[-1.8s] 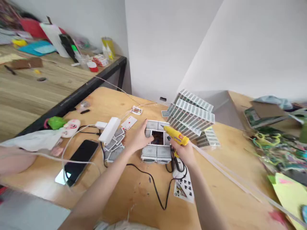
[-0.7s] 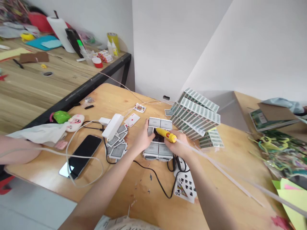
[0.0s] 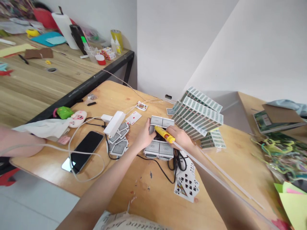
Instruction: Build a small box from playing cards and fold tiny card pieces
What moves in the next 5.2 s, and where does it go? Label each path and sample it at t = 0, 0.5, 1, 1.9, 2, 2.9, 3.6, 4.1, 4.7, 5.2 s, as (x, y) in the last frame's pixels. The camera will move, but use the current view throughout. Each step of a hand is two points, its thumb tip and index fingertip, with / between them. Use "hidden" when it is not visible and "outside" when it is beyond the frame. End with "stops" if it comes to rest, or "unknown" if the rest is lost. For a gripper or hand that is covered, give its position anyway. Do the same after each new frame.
yellow hot glue gun: (165, 135) (164, 133) (164, 134) (167, 134) (168, 134) (198, 157) (199, 160) stops
right hand: (167, 137)/(167, 137) (165, 135)/(167, 136) (165, 135)/(167, 136) (169, 136)/(170, 137) (169, 136)/(170, 138) (197, 163)/(200, 157) (159, 132)/(162, 131) (156, 124)/(160, 122) stops

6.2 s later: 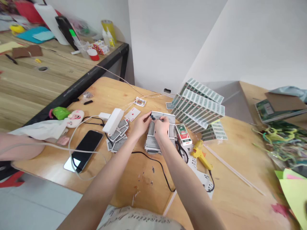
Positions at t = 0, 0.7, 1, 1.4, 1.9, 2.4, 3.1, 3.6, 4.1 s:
left hand: (152, 118)/(152, 111) (151, 119)/(152, 112) (151, 118)/(152, 112) (150, 119)/(152, 113) (152, 121)/(152, 113) (152, 121)/(151, 113) (146, 130)/(148, 124) (157, 129)/(148, 120) (154, 127)/(147, 121)
right hand: (155, 120)/(161, 119) (156, 121)/(161, 120) (156, 121)/(161, 120) (155, 121)/(160, 120) (155, 121)/(160, 120) (157, 121)/(159, 118) (151, 120)/(154, 118) (170, 130)/(173, 128) (169, 130)/(171, 128)

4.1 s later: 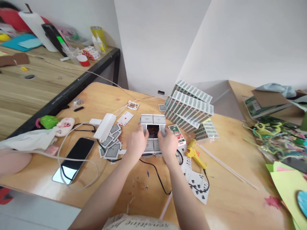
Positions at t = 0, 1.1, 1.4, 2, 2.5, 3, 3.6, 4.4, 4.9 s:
playing card box: (153, 135) (153, 135) (153, 135) (143, 129) (146, 131) (149, 134) (152, 134) stops
yellow hot glue gun: (194, 154) (196, 152) (216, 153) (209, 157) (184, 153) (181, 155) (193, 146) (168, 134) (165, 132)
left hand: (146, 131)/(140, 125) (132, 126)/(133, 123) (147, 121)/(150, 112) (136, 123)/(130, 116) (140, 137)/(139, 124) (146, 138)/(149, 134) (145, 123)/(149, 121) (142, 135)/(134, 119) (141, 135)/(138, 124)
right hand: (161, 132)/(164, 130) (198, 159)/(198, 151) (208, 158)/(207, 152) (204, 157)/(198, 153) (179, 154)/(175, 154) (177, 156)/(171, 157) (187, 148)/(182, 148) (163, 136)/(160, 144) (160, 136)/(160, 144)

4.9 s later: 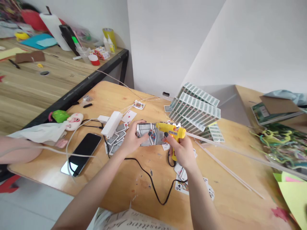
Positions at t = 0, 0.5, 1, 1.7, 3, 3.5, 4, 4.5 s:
yellow hot glue gun: (173, 131) (173, 132) (172, 131) (173, 131) (174, 130) (176, 130) (178, 130) (179, 131)
right hand: (167, 136)/(166, 143) (169, 135)/(168, 147) (168, 134)/(167, 144) (167, 135)/(167, 145) (167, 132)/(166, 141) (170, 132)/(169, 140) (173, 132)/(172, 142) (172, 134)/(170, 141)

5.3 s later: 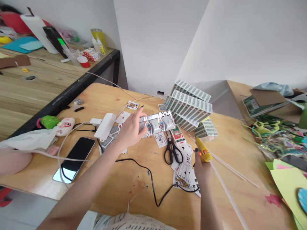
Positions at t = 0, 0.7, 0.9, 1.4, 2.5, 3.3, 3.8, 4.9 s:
playing card box: (154, 124) (156, 122) (155, 122) (155, 123) (152, 128) (152, 133) (151, 137) (151, 137)
yellow hot glue gun: (203, 151) (195, 151) (193, 153) (194, 152) (190, 158) stops
left hand: (147, 128)/(146, 108) (151, 134)/(151, 106) (150, 133)/(150, 105) (148, 133)/(150, 105) (146, 137)/(150, 119) (145, 142)/(150, 126) (145, 149)/(152, 135) (149, 138)/(152, 139)
right hand: (197, 152)/(195, 153) (192, 156)/(198, 152) (189, 158)/(196, 155) (186, 146)/(195, 137) (155, 137)/(157, 112) (157, 142)/(156, 125) (158, 147)/(156, 133) (159, 149)/(155, 138)

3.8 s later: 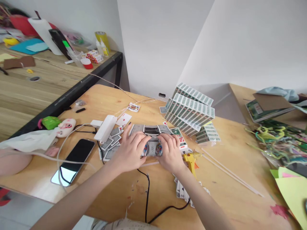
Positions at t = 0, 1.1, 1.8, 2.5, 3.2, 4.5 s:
left hand: (145, 153)/(152, 139) (150, 142)/(152, 143) (148, 143)/(154, 145) (152, 141)/(156, 144) (155, 141)/(161, 145) (142, 138)/(135, 127)

